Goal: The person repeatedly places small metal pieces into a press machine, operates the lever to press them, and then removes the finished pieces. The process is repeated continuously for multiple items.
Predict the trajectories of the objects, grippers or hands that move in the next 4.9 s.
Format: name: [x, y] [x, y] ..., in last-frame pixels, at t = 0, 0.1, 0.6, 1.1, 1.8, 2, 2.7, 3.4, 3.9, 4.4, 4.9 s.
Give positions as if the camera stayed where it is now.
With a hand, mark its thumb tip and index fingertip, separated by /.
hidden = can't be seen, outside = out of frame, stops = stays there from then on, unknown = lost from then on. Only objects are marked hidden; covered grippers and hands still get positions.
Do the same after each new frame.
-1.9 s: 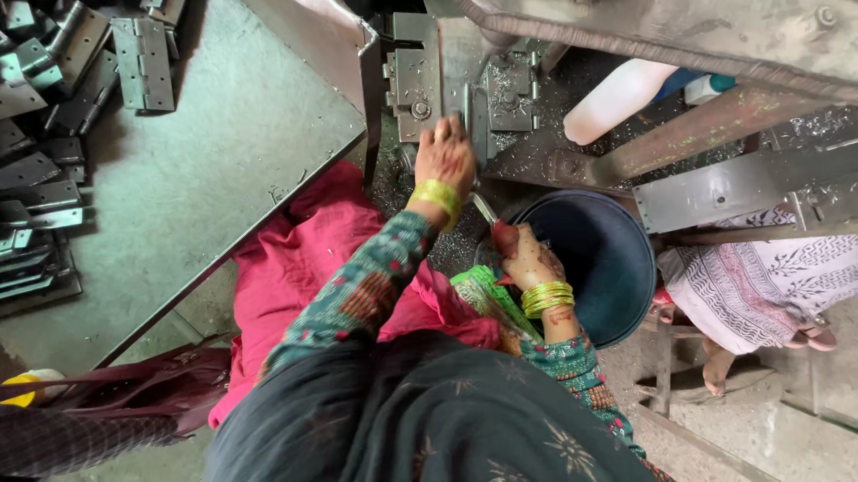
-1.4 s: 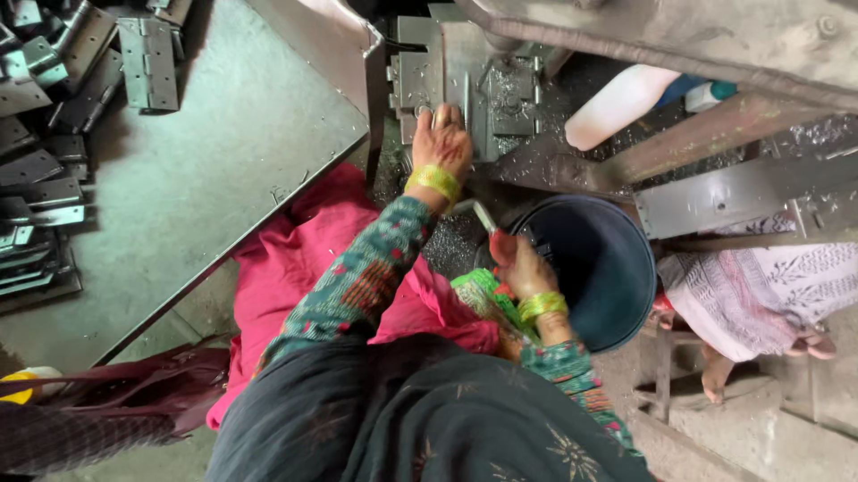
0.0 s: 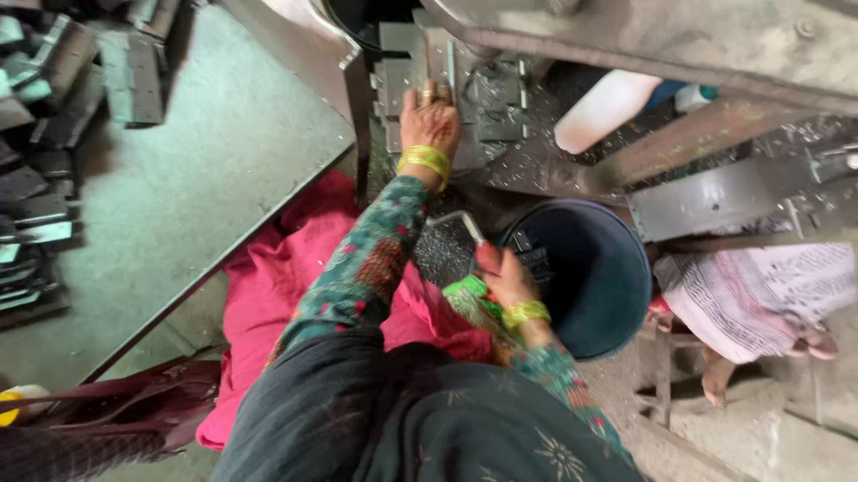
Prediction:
press lever with red handle: [469, 224] [472, 217] [475, 214] [487, 226] [469, 220] [471, 222] [470, 212] [464, 222] [464, 223] [464, 223] [473, 211]
steel hinge: [131, 78] [131, 78] [131, 78] [150, 78] [451, 137] [453, 144] [451, 103] [449, 100] [450, 81] [443, 74] [461, 150]
left hand: [443, 117]/[440, 120] [438, 107]/[434, 107] [398, 149]/[396, 121] [169, 85]/[166, 86] [444, 160]/[449, 123] [452, 178]/[446, 161] [447, 144]/[442, 147] [448, 140]/[442, 136] [445, 122]/[445, 117] [433, 94]/[433, 87] [451, 182]/[462, 166]
right hand: [472, 269]/[495, 247] [481, 270]/[495, 253] [493, 267]/[502, 252] [498, 275]/[512, 261] [477, 267]/[498, 248] [478, 270]/[497, 258] [492, 266]/[504, 257] [468, 271]/[495, 247] [470, 267]/[498, 242] [470, 277]/[493, 252] [487, 253]/[506, 231]

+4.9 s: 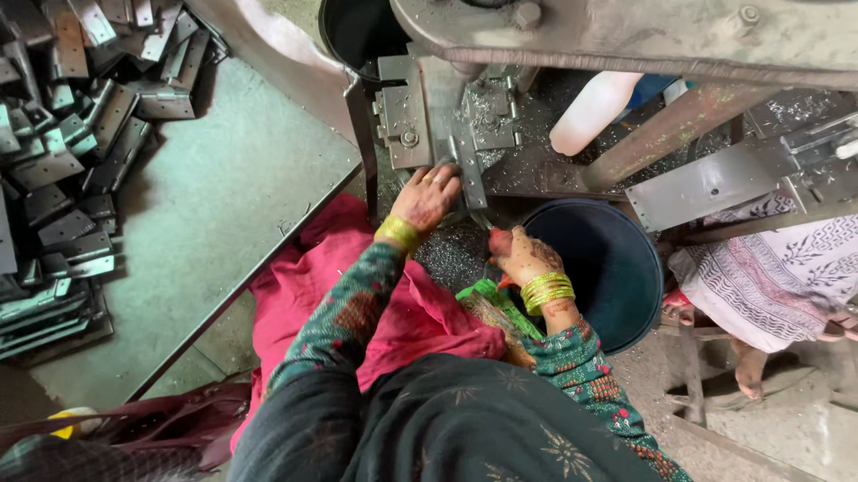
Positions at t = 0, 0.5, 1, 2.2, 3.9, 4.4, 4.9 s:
press lever with red handle: [480, 221] [478, 222] [474, 233] [476, 224] [510, 196] [507, 190] [471, 201]
steel hinge: [463, 163] [450, 157] [449, 134] [435, 83] [441, 79] stops
stack of steel hinges: [48, 319] [48, 319] [48, 319] [48, 319] [48, 319] [32, 303] [171, 229]
left hand: [455, 195]/[465, 178] [451, 189]/[447, 180] [451, 166]/[449, 157] [441, 115]/[435, 119] [114, 215]/[76, 198] [82, 259]/[9, 293] [235, 209]/[169, 214]
right hand: [497, 259]/[514, 237] [491, 266]/[512, 241] [482, 277]/[504, 255] [493, 276]/[510, 255] [555, 232]/[564, 205] [553, 222]/[558, 197] [513, 235]/[514, 202]

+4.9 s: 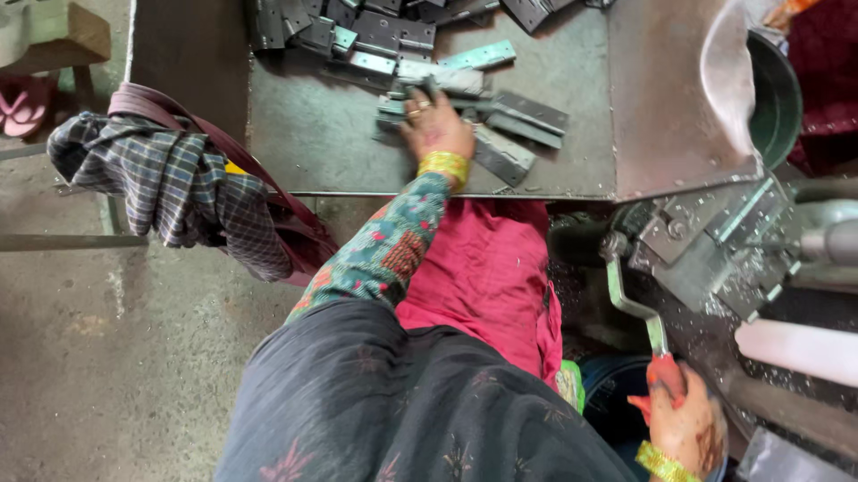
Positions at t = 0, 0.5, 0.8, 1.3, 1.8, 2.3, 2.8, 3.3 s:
press lever with red handle: [650, 319] [681, 332] [681, 332] [647, 324] [632, 329] [610, 320] [606, 322] [592, 321]
steel hinge: hidden hidden [429, 93] [582, 231] [681, 259] [691, 252] [697, 230] [700, 237]
stack of steel hinges: [429, 102] [504, 117] stops
left hand: [467, 125]/[425, 79] [407, 82]/[413, 19] [420, 114]/[427, 81] [576, 216]/[588, 216] [650, 278]/[674, 247] [658, 273]/[655, 265] [671, 257]/[657, 246] [668, 264]/[645, 262]
right hand: [656, 381]/[685, 358] outside/[607, 437] outside [659, 376]/[698, 362] [609, 378]/[653, 359] [579, 376]/[610, 370] [573, 372]/[607, 370] [566, 362]/[603, 359]

